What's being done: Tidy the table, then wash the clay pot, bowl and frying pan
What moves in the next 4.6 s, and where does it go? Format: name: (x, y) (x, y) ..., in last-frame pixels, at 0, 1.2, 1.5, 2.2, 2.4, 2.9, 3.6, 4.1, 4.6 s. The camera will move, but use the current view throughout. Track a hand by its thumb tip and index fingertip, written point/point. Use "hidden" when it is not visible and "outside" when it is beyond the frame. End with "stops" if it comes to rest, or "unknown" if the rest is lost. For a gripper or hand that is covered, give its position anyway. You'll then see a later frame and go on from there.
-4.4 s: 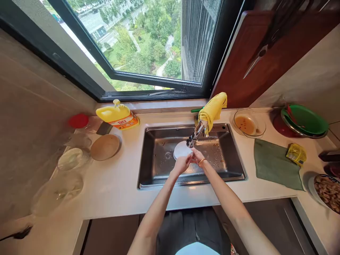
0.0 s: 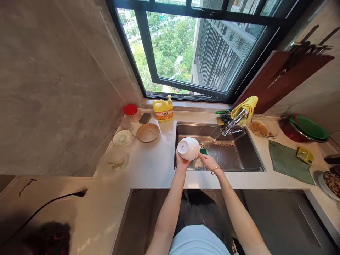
white bowl: (189, 149) (201, 151) (216, 161) (218, 154) (216, 149) (225, 148) (240, 227) outside hidden
left hand: (178, 146)/(185, 145) (201, 158)/(195, 150) (208, 169)/(210, 168) (214, 148)/(214, 148) (217, 151)/(215, 153) (200, 155)/(194, 146) (247, 213)/(244, 207) outside unknown
right hand: (199, 152)/(197, 158) (212, 157)/(209, 149) (223, 164)/(215, 162) (225, 164)/(225, 147) (224, 160)/(229, 144) (231, 156)/(227, 146) (242, 247)/(240, 225) outside unknown

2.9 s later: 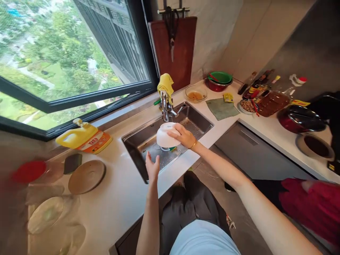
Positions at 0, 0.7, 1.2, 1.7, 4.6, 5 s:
white bowl: (168, 135) (216, 181) outside outside hidden hidden
black cabinet drawer: hidden hidden outside outside hidden (337, 223)
left hand: (159, 155)/(150, 151) (210, 170)/(210, 166) outside outside unknown
right hand: (177, 138)/(168, 132) (221, 194)/(216, 179) outside outside outside outside

